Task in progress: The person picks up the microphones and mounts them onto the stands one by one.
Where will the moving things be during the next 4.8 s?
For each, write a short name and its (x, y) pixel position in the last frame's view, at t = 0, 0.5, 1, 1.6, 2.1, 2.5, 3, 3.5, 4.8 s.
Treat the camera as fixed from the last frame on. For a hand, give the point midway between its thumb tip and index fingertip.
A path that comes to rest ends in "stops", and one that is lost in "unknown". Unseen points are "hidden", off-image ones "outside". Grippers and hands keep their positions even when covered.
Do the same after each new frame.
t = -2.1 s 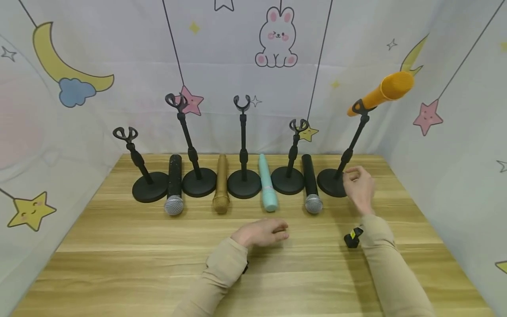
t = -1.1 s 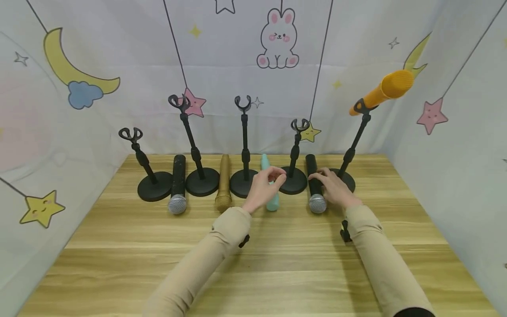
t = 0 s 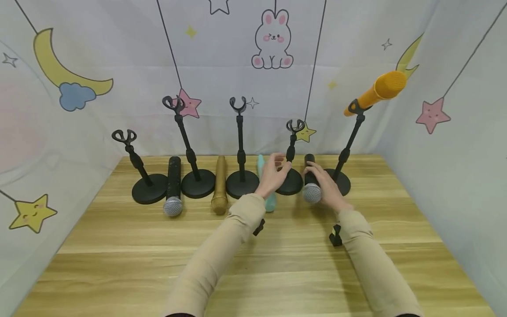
black microphone with silver head: (311, 180) (312, 178) (317, 176) (330, 164) (339, 153) (329, 151) (322, 151) stops
black microphone stand: (289, 162) (290, 162) (290, 164) (295, 177) (298, 185) (299, 190) stops
left hand: (282, 158) (287, 150) (291, 151) (296, 168) (300, 177) (303, 185) stops
right hand: (300, 183) (303, 174) (304, 170) (315, 158) (322, 143) (310, 140) (303, 143) stops

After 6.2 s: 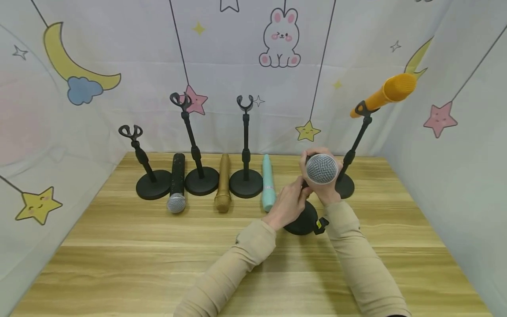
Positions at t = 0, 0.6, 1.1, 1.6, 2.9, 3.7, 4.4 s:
left hand: (305, 187) (306, 187) (306, 191) (300, 207) (297, 208) (298, 208) (300, 211)
right hand: (299, 153) (296, 157) (296, 158) (303, 159) (293, 181) stops

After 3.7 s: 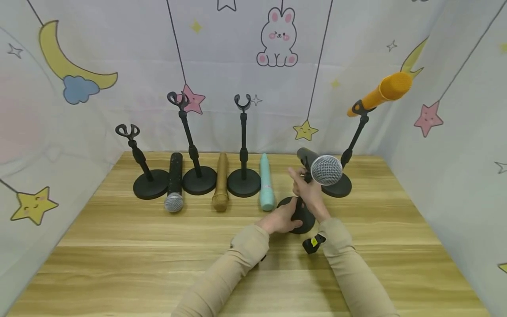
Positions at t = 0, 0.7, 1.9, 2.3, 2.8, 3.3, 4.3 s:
black microphone with silver head: (319, 166) (320, 167) (320, 166) (323, 158) (336, 132) stops
black microphone stand: (301, 195) (302, 195) (302, 195) (303, 192) (306, 184) stops
left hand: (295, 207) (297, 210) (299, 213) (299, 213) (299, 213) (300, 202) (303, 189)
right hand: (288, 175) (290, 177) (296, 174) (297, 170) (303, 151) stops

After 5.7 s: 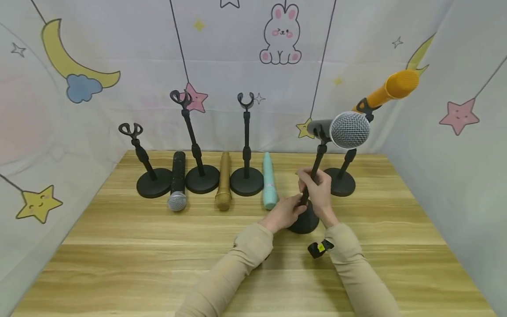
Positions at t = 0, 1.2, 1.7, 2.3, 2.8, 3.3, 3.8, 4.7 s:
right hand: (293, 172) (300, 185) (299, 184) (298, 187) (298, 187) (297, 186) (298, 186) (300, 183)

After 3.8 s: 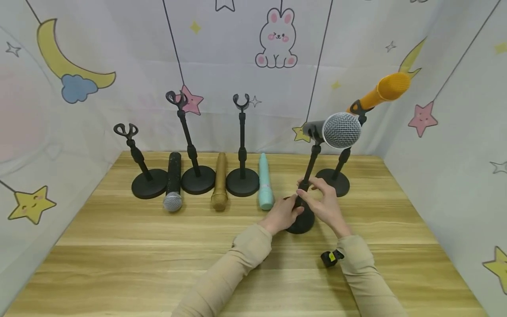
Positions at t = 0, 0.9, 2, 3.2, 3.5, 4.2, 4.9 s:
black microphone with silver head: (333, 130) (335, 126) (337, 110) (331, 99) stops
black microphone stand: (305, 184) (307, 181) (311, 165) (308, 155) stops
right hand: (293, 186) (295, 183) (304, 166) (300, 158) (299, 157) (304, 152) (279, 177)

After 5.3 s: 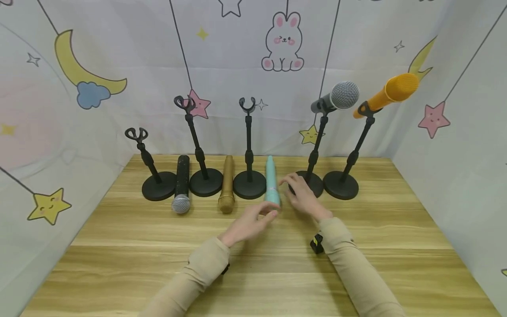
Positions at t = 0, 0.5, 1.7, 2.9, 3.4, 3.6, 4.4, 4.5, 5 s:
light teal microphone: (272, 183) (272, 183) (273, 187) (285, 179) (292, 172) (293, 171) (303, 140) (304, 137) (297, 125)
black microphone stand: (249, 156) (249, 156) (249, 156) (251, 158) (255, 166) (256, 167) (264, 176) (265, 178) (274, 184)
left hand: (273, 208) (245, 180) (240, 164) (249, 155) (255, 163) (258, 167) (266, 179) (268, 180) (275, 188)
right hand: (277, 187) (270, 189) (269, 195) (276, 176) (281, 168) (281, 165) (287, 134) (287, 130) (282, 118)

